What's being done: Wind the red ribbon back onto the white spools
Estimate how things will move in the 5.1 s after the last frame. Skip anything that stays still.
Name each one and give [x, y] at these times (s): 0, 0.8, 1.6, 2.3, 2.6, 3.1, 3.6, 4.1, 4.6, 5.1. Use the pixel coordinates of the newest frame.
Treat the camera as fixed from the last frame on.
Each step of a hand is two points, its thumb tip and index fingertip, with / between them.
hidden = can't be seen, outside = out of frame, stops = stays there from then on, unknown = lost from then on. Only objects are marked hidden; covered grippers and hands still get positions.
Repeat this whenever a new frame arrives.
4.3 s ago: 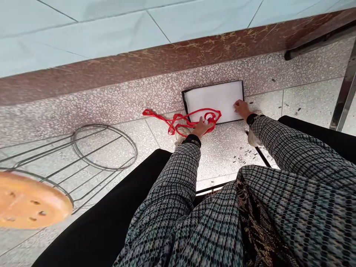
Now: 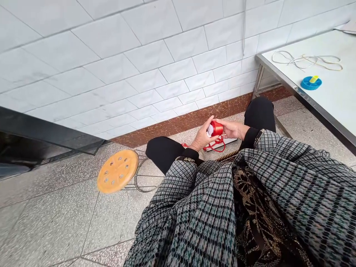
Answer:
white spool wound with red ribbon: [215, 129] [203, 92] [205, 87] [208, 91] [209, 92] [209, 95] [204, 92] [209, 88] [208, 89] [212, 93]
loose red ribbon: [216, 145] [207, 117] [207, 116] [207, 124] [208, 124] [208, 124] [207, 120] [210, 116] [209, 119] [208, 120]
left hand: [218, 136]/[213, 115] [200, 89]/[200, 88] [206, 90]/[206, 95] [208, 97]/[209, 99] [209, 99]/[208, 102] [210, 102]/[204, 89] [207, 97]/[202, 90] [206, 93]/[208, 98] [208, 93]/[207, 98] [209, 100]/[209, 107]
right hand: [212, 119]/[214, 125] [200, 87]/[202, 91] [203, 85]/[204, 89] [209, 86]/[209, 88] [210, 86]/[209, 88] [208, 89]/[208, 91] [202, 84]/[204, 91] [206, 85]/[209, 90] [205, 89]/[207, 92] [211, 89]/[211, 90]

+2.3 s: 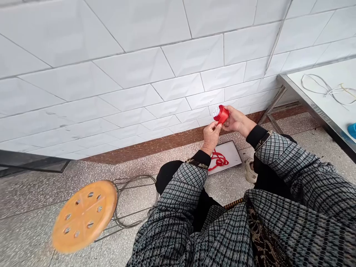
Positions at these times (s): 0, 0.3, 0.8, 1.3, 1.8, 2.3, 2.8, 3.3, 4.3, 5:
white spool wound with red ribbon: [221, 114] [223, 116] [222, 120] [218, 119] [224, 113] [222, 113] [226, 118] [222, 123] [225, 116] [222, 116]
loose red ribbon: [219, 159] [219, 159] [220, 158] [220, 156] [223, 151] [222, 153] [221, 154] [218, 160] [222, 153] [219, 160]
left hand: [221, 123]/[222, 126] [222, 124]/[221, 129] [224, 129]/[216, 112] [222, 127]/[213, 113] [223, 123]/[222, 124] [224, 122]/[221, 125] [224, 131]/[222, 138] [222, 132]/[218, 137] [221, 128]/[219, 122] [223, 124]/[219, 126]
right hand: [223, 108]/[222, 111] [224, 109]/[223, 112] [222, 112]/[223, 116] [217, 110]/[218, 118] [221, 110]/[224, 116] [218, 112]/[220, 117] [224, 112]/[224, 114] [222, 117]/[223, 120] [221, 113]/[224, 119] [218, 116]/[220, 121]

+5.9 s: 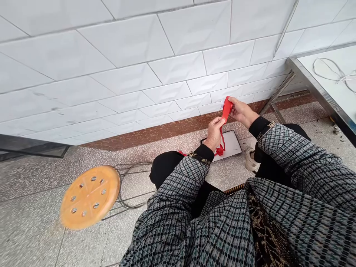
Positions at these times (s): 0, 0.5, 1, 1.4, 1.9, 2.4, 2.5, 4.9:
white spool wound with red ribbon: [228, 106] [225, 111] [225, 119] [228, 126] [216, 114] [223, 106] [223, 106] [240, 73]
loose red ribbon: [221, 145] [218, 149] [217, 150] [215, 154] [216, 149] [217, 149] [217, 149] [182, 128]
left hand: [226, 116]/[224, 123] [225, 120]/[216, 131] [228, 128]/[222, 126] [231, 138]/[219, 139] [218, 118]/[212, 128] [223, 119]/[223, 126] [224, 119]/[224, 126] unknown
right hand: [226, 96]/[227, 100] [225, 103]/[227, 105] [222, 111]/[222, 113] [222, 114]/[222, 120] [212, 111]/[217, 117] [219, 102]/[222, 107] [218, 101]/[222, 107] [236, 68]/[234, 76]

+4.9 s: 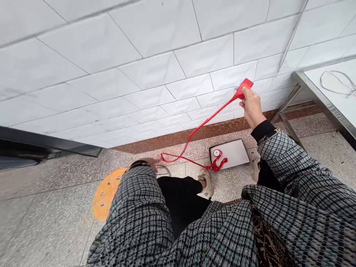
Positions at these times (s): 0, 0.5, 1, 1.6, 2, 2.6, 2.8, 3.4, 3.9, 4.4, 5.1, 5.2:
white spool wound with red ribbon: [245, 88] [219, 102] [216, 106] [219, 113] [218, 116] [213, 121] [215, 117] [216, 116] [221, 115] [220, 121] [216, 123] [217, 121]
loose red ribbon: [190, 138] [219, 150] [214, 153] [215, 158] stops
right hand: [240, 84]/[239, 90] [214, 106]/[217, 112] [212, 109]/[213, 112] [218, 106]/[220, 109] [219, 110]/[220, 112] [211, 117]/[215, 121] [210, 116]/[214, 120] [212, 115]/[215, 118] [220, 112]/[222, 115] [221, 116]/[223, 116] [213, 119]/[218, 124] [214, 117]/[219, 123]

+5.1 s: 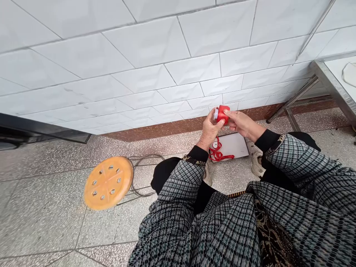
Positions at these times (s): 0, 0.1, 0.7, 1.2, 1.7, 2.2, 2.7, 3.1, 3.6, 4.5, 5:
white spool wound with red ribbon: [222, 115] [223, 113] [228, 106] [227, 106] [231, 107] [232, 108] [235, 109] [232, 115] [232, 119] [227, 118] [235, 108]
left hand: [226, 118]/[219, 106] [226, 117]/[220, 108] [228, 118]/[225, 117] [229, 115]/[224, 118] [231, 116]/[231, 124] [230, 120]/[227, 123] [236, 124]/[230, 132] [233, 125]/[223, 135] [233, 130]/[224, 117] [232, 123]/[222, 110] [235, 122]/[231, 120]
right hand: [220, 109]/[224, 115] [220, 108]/[225, 114] [225, 102]/[230, 108] [223, 106]/[228, 113] [230, 102]/[232, 105] [230, 100]/[232, 105] [235, 100]/[236, 103] [232, 107]/[237, 109] [232, 112]/[233, 113] [224, 113]/[228, 116] [231, 105]/[233, 110]

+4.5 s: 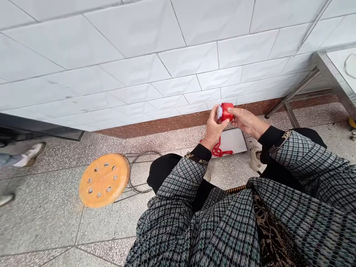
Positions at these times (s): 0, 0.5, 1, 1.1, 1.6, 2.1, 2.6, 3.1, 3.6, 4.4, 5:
white spool wound with red ribbon: [225, 113] [234, 102] [230, 102] [230, 102] [233, 106] [232, 103] [254, 92] [272, 83] [247, 81] [221, 90] [229, 96]
loose red ribbon: [219, 151] [222, 152] [222, 152] [222, 152] [221, 153] [221, 153] [248, 154] [144, 142] [216, 145] [220, 135] [222, 136]
left hand: [230, 118]/[220, 105] [233, 117]/[229, 115] [233, 112]/[230, 116] [234, 112]/[231, 117] [230, 116]/[230, 115] [234, 115]/[231, 118] [238, 198]/[243, 205] unknown
right hand: [223, 108]/[226, 111] [229, 99]/[231, 105] [226, 106]/[230, 109] [226, 105]/[229, 109] [230, 102]/[234, 105] [228, 101]/[229, 105] [250, 87]/[252, 90] [274, 80]/[274, 81] [241, 79]/[243, 86] [217, 95]/[223, 100] [227, 90]/[229, 93]

